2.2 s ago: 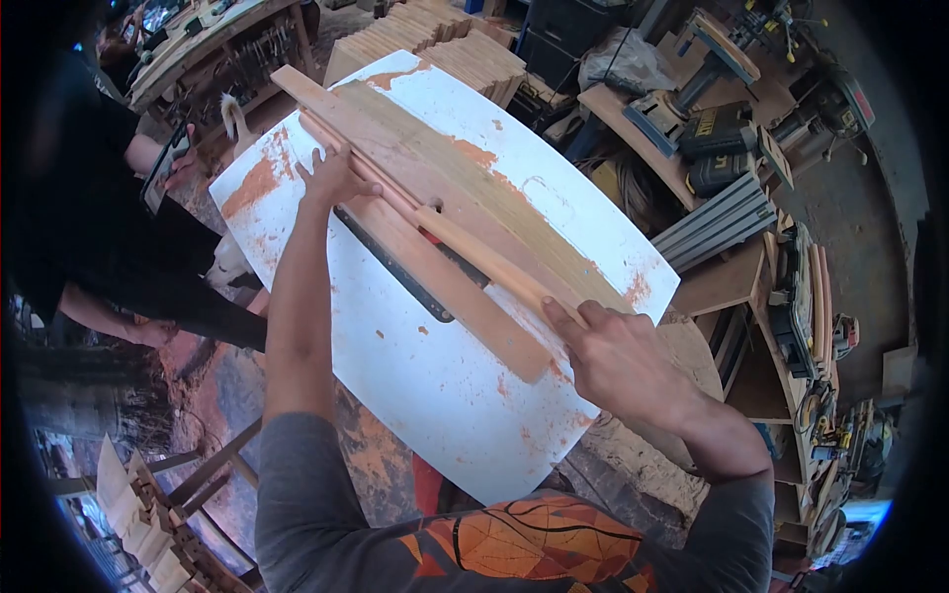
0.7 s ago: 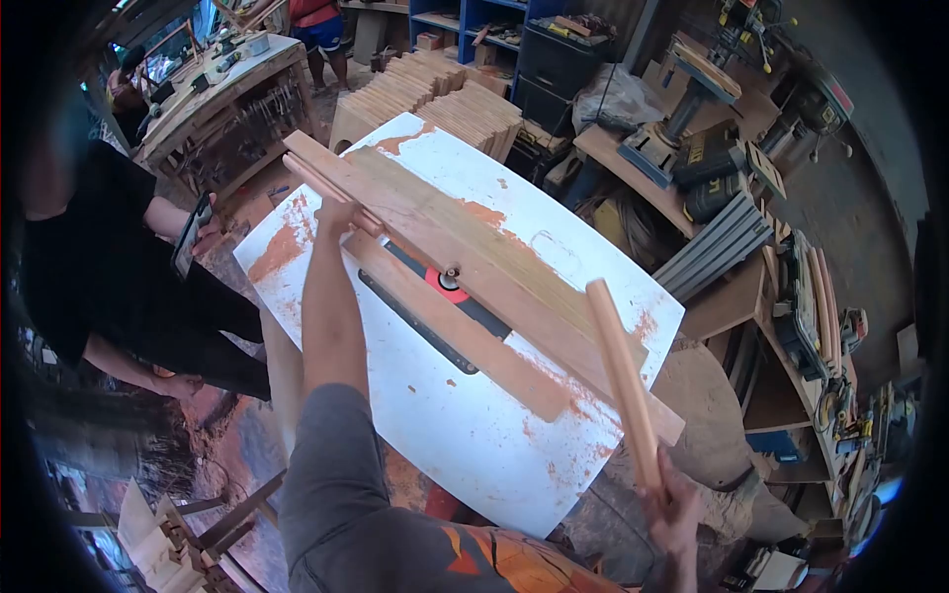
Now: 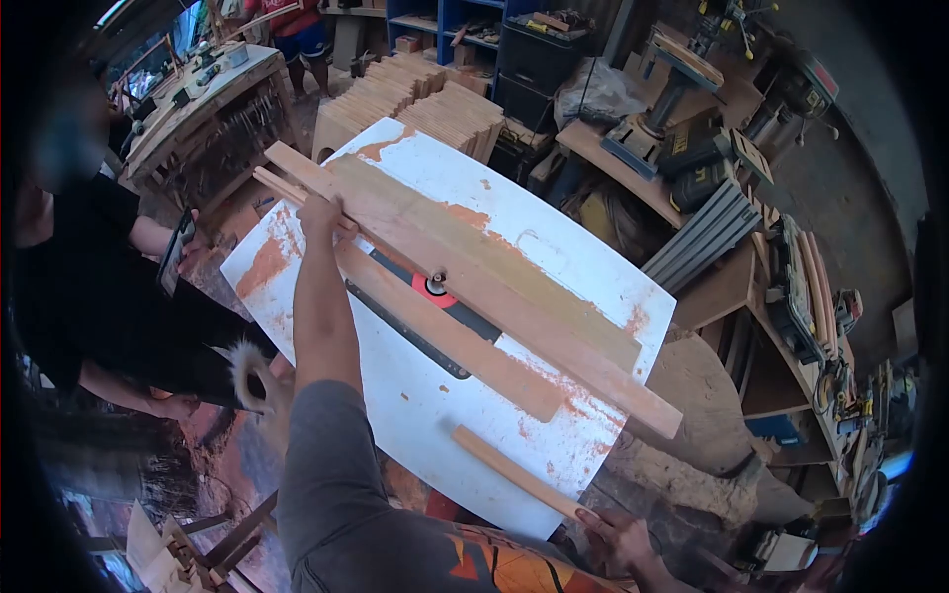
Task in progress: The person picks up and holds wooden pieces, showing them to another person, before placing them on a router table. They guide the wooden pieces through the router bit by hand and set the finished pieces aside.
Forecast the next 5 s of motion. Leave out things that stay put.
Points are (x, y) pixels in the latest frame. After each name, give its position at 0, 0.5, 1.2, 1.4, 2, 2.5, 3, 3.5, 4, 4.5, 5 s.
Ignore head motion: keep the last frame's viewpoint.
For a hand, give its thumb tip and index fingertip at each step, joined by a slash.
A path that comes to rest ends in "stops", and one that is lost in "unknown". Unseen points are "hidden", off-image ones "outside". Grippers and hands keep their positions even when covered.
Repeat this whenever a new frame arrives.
rounded reddish wooden rod: (302, 199) (354, 167) (593, 409) (585, 400) (550, 375) (557, 378) (546, 372) (543, 372) (545, 371) (547, 371) hidden
curved wooden push stick: (523, 477) (508, 461) (526, 472) (526, 472) (526, 472) (518, 468) (520, 470) (660, 485) (686, 464) (697, 458) (686, 454)
left hand: (334, 204)/(324, 203) (385, 203)/(347, 190) (565, 415)/(567, 393) (602, 425)/(561, 391) (590, 400)/(531, 364) (590, 404)/(528, 361) (575, 393)/(510, 350) (574, 397)/(513, 352) unknown
right hand: (588, 535)/(579, 512) (576, 517)/(571, 493) (649, 462)/(654, 435) (640, 449)/(647, 425) (612, 428)/(615, 404) (602, 510)/(606, 477) (603, 520)/(597, 490) (725, 527)/(728, 509) (740, 508)/(740, 494) (748, 496)/(747, 481) (741, 493)/(739, 477)

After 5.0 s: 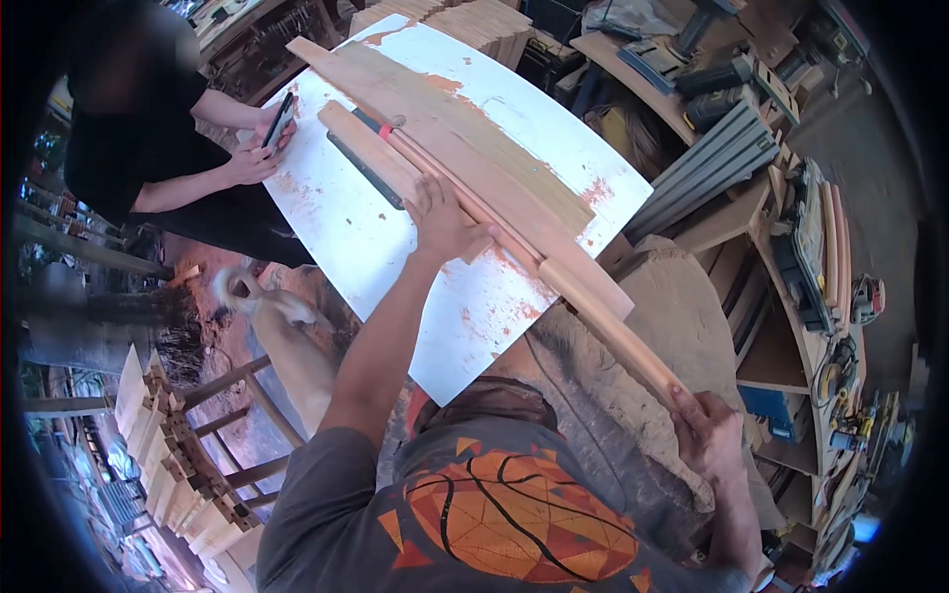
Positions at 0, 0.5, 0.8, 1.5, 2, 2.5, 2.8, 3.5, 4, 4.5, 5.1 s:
rounded reddish wooden rod: hidden hidden hidden hidden hidden (436, 173) (431, 168) (419, 159) (412, 152) (405, 146) (396, 138)
curved wooden push stick: (620, 341) (619, 334) (615, 331) (604, 321) (594, 310) (585, 300) (578, 292) (564, 273) (554, 262) (536, 247) (522, 231)
right hand: (680, 419)/(675, 388) (677, 415)/(671, 380) (674, 413)/(668, 378) (669, 404)/(661, 368) (663, 397)/(653, 359) (654, 390)/(643, 351) (648, 385)/(636, 341) (635, 361)/(617, 316) (620, 347)/(604, 303) (608, 331)/(588, 285) (587, 308)/(570, 268)

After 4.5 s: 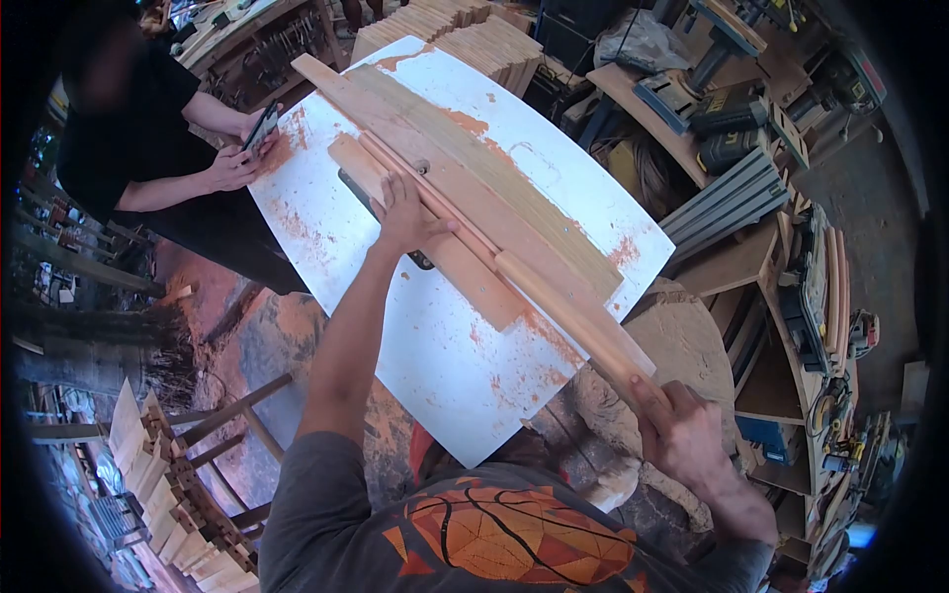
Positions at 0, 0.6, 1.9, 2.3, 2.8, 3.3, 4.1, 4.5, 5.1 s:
rounded reddish wooden rod: (429, 196) (418, 185) (394, 167) (390, 160) (383, 154) (377, 149) (363, 137) (356, 131) (331, 111)
curved wooden push stick: (577, 326) (558, 305) (516, 262) (506, 250) (490, 240) (476, 230) (443, 202) (425, 190) (376, 161)
left hand: (457, 230)/(400, 175) (446, 217)/(390, 165) (417, 191)/(370, 145) (411, 186)/(365, 140) unknown
right hand: (649, 418)/(637, 380) (634, 401)/(622, 364) (602, 368)/(583, 318) (588, 351)/(572, 307) (577, 348)/(560, 297) (563, 332)/(543, 282) (532, 302)/(509, 252) (503, 273)/(489, 233) (434, 215)/(426, 184)

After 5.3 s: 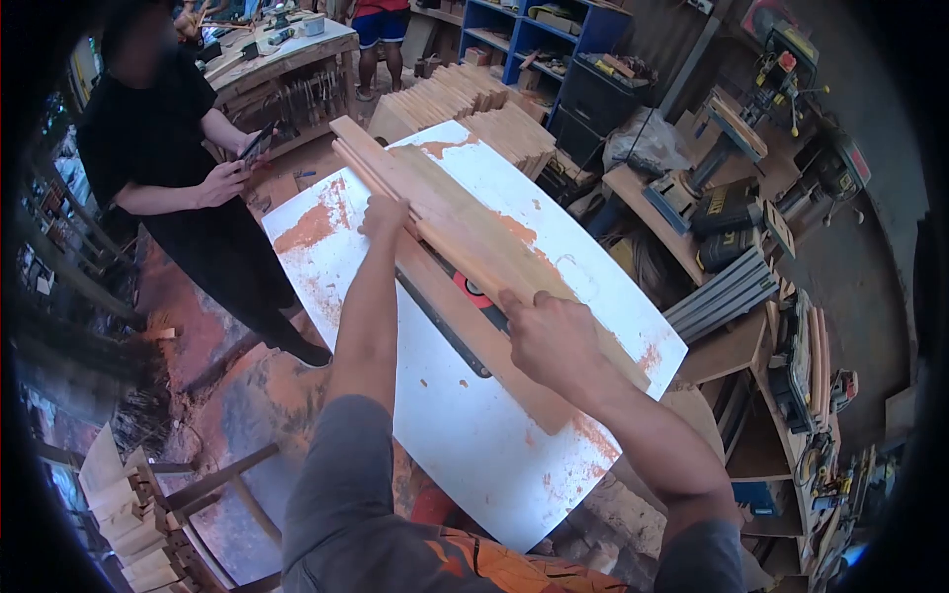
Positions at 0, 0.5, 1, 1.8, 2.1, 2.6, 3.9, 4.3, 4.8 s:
rounded reddish wooden rod: (375, 187) (371, 183) (354, 222) (591, 468) (717, 463) (830, 372) hidden hidden hidden
curved wooden push stick: (472, 268) (514, 309) (613, 429) (528, 481) stops
left hand: (404, 202)/(383, 206) (395, 183)/(379, 196) (386, 258)/(351, 250) (592, 544)/(584, 520) (682, 561)/(685, 514) (688, 522)/(679, 494) (739, 494)/(739, 466) outside (147, 587)/(143, 589)
right hand: (519, 326)/(509, 295) (582, 387)/(576, 350) (638, 507)/(651, 478) (604, 534)/(608, 516) (676, 561)/(669, 543) (817, 399)/(822, 395) (759, 464)/(756, 436) (687, 506)/(682, 494) (587, 501)/(598, 473)

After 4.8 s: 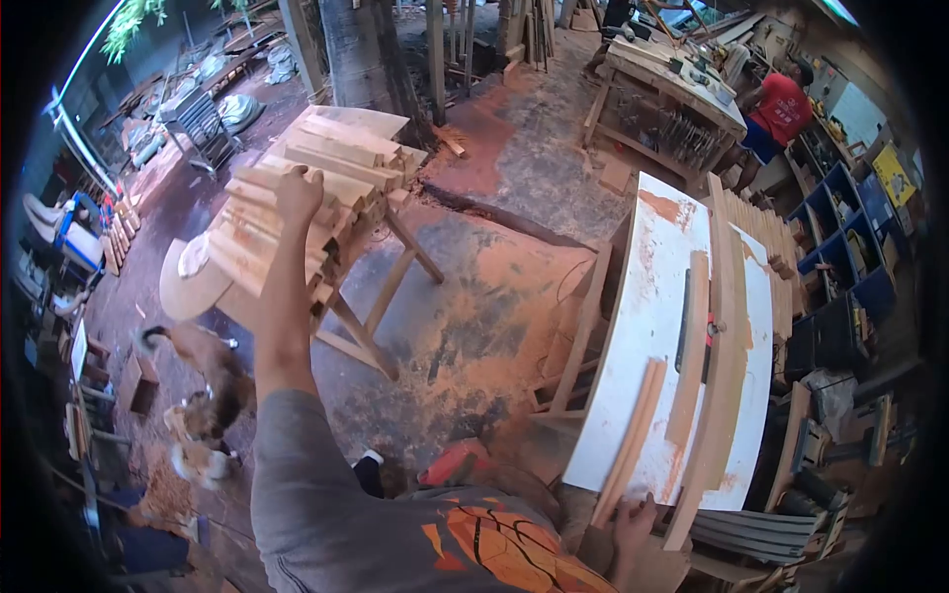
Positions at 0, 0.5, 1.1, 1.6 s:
curved wooden push stick: (633, 442) (635, 424) (692, 447) (708, 521)
curved square-edged wooden piece: (282, 182) (352, 162) (322, 137) (566, 341)
left hand: (320, 170)/(304, 169) (375, 157)/(369, 158) (327, 117)/(333, 116) (577, 355)/(566, 340)
right hand: (628, 503)/(651, 495) (603, 491)/(629, 486) (627, 497)/(643, 494) (632, 542)/(641, 544)

